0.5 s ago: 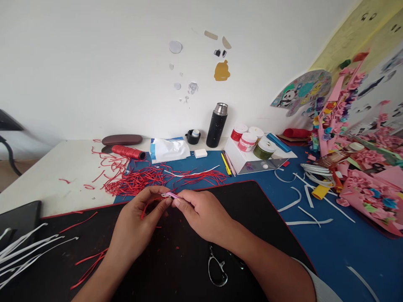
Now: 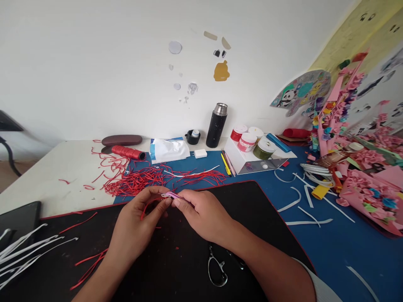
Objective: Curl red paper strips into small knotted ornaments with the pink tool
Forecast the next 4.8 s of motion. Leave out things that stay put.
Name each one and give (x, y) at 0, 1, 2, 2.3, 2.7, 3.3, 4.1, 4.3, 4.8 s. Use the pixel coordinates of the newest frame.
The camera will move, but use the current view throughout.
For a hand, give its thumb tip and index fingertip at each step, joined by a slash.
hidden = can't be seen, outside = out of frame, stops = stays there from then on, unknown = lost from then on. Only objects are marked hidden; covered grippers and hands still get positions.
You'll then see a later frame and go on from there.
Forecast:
pink tweezers: (177, 197) (177, 197) (176, 197) (177, 198) (182, 194) (185, 190) stops
small red and white knotted ornament: (166, 195) (165, 196) (164, 195) (164, 194) (167, 194) (171, 196) (173, 198) stops
right hand: (174, 200)/(180, 213) (175, 201)/(180, 214) (174, 200)/(177, 212) (174, 201)/(179, 213) (175, 197)/(177, 207) (175, 195)/(179, 201) (175, 196)/(186, 203) stops

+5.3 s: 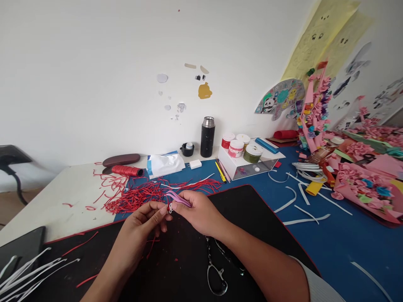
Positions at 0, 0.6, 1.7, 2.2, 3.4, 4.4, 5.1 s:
left hand: (171, 206)/(169, 211) (171, 207)/(166, 217) (174, 216)/(172, 209) (174, 215)/(174, 204) (164, 212)/(163, 205) stops
right hand: (172, 204)/(181, 210) (170, 203)/(175, 207) (171, 202)/(177, 206) (172, 202)/(178, 203) (170, 205)/(170, 207) (166, 210)/(169, 212) (167, 205)/(174, 212)

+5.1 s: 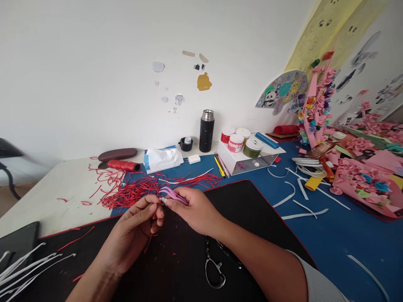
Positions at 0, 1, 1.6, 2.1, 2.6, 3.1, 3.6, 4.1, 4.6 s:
small red and white knotted ornament: (162, 201) (165, 204) (163, 204) (165, 204) (166, 205) (168, 206) stops
left hand: (160, 206)/(158, 203) (171, 205)/(169, 210) (170, 204)/(169, 209) (172, 202)/(170, 213) (174, 204)/(172, 215) (172, 208)/(172, 206) (173, 212)/(173, 206) (174, 212)/(175, 212) (174, 209)/(173, 214)
right hand: (164, 201)/(172, 208) (168, 201)/(183, 208) (169, 200)/(178, 208) (169, 199)/(184, 206) (167, 204)/(183, 209) (170, 197)/(184, 205) (171, 197)/(178, 206) (171, 195)/(180, 204) (169, 196)/(181, 205)

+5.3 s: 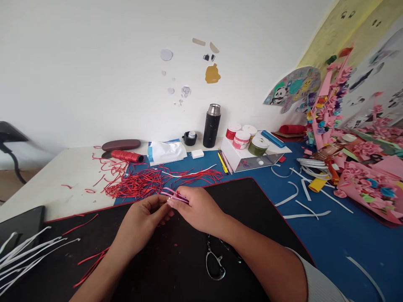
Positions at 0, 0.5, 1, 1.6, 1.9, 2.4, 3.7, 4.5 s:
pink tweezers: (177, 196) (176, 197) (173, 203) (161, 222) (168, 217) stops
small red and white knotted ornament: (170, 200) (164, 195) (138, 183) (145, 187) (147, 187) (147, 188) (148, 186) (150, 188)
metal scissors: (213, 248) (213, 248) (213, 248) (213, 248) (209, 221) (211, 223) (197, 205) (193, 206)
left hand: (178, 200)/(175, 208) (172, 195)/(170, 201) (142, 180)/(145, 187) (147, 184)/(152, 191) (150, 185)/(154, 192) (151, 186)/(156, 195) (151, 186)/(156, 194) (154, 186)/(156, 197)
right hand: (169, 201)/(183, 207) (167, 203)/(181, 209) (168, 209)/(172, 211) (168, 215)/(168, 206) (204, 234)/(203, 224) (222, 256)/(210, 239) (200, 240)/(189, 211) (203, 234)/(188, 212)

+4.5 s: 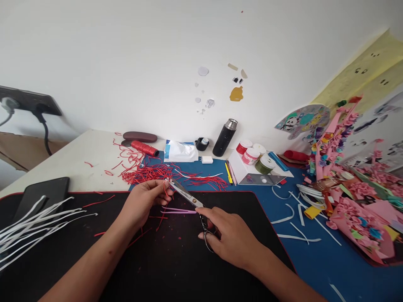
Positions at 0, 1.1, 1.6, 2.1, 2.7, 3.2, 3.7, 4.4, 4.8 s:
small red and white knotted ornament: (169, 182) (168, 183) (168, 183) (168, 183) (170, 184) (171, 184) (172, 183) (178, 185) (180, 186)
metal scissors: (198, 206) (196, 206) (196, 208) (195, 210) (195, 210) (194, 211) (204, 206) (216, 212) (221, 247)
left hand: (174, 180)/(171, 191) (175, 182)/(170, 192) (175, 181)/(170, 193) (176, 182)/(170, 192) (178, 183)/(172, 193) (178, 184)/(172, 194) (178, 182)/(172, 193) (182, 186)/(178, 191) (181, 187)/(182, 189)
right hand: (205, 233)/(195, 211) (201, 228)/(190, 209) (199, 230)/(189, 212) (199, 233)/(188, 217) (196, 237)/(187, 217) (195, 235)/(186, 219) (203, 230)/(196, 211) (218, 220)/(209, 214) (174, 196)/(173, 190)

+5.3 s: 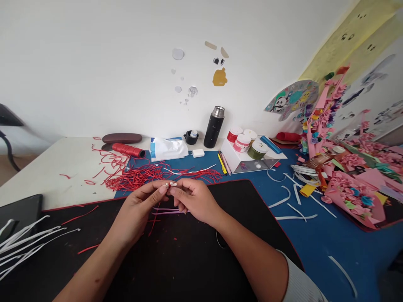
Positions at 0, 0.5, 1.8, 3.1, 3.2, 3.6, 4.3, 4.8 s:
small red and white knotted ornament: (171, 185) (170, 186) (170, 191) (167, 191) (167, 191) (161, 189) stops
metal scissors: (220, 240) (220, 240) (220, 240) (220, 240) (220, 240) (220, 240) (216, 212) (216, 215)
left hand: (170, 187)/(172, 189) (173, 187)/(170, 192) (176, 192)/(172, 189) (173, 193)/(171, 192) (173, 193)/(171, 192) (169, 190)/(164, 188) (165, 189)/(160, 185) (164, 188)/(160, 185)
right hand: (165, 189)/(173, 197) (168, 191)/(170, 194) (174, 192)/(174, 195) (171, 197)/(170, 202) (170, 198)/(168, 203) (188, 207)/(186, 212) (226, 236)/(216, 219) (225, 241)/(213, 221)

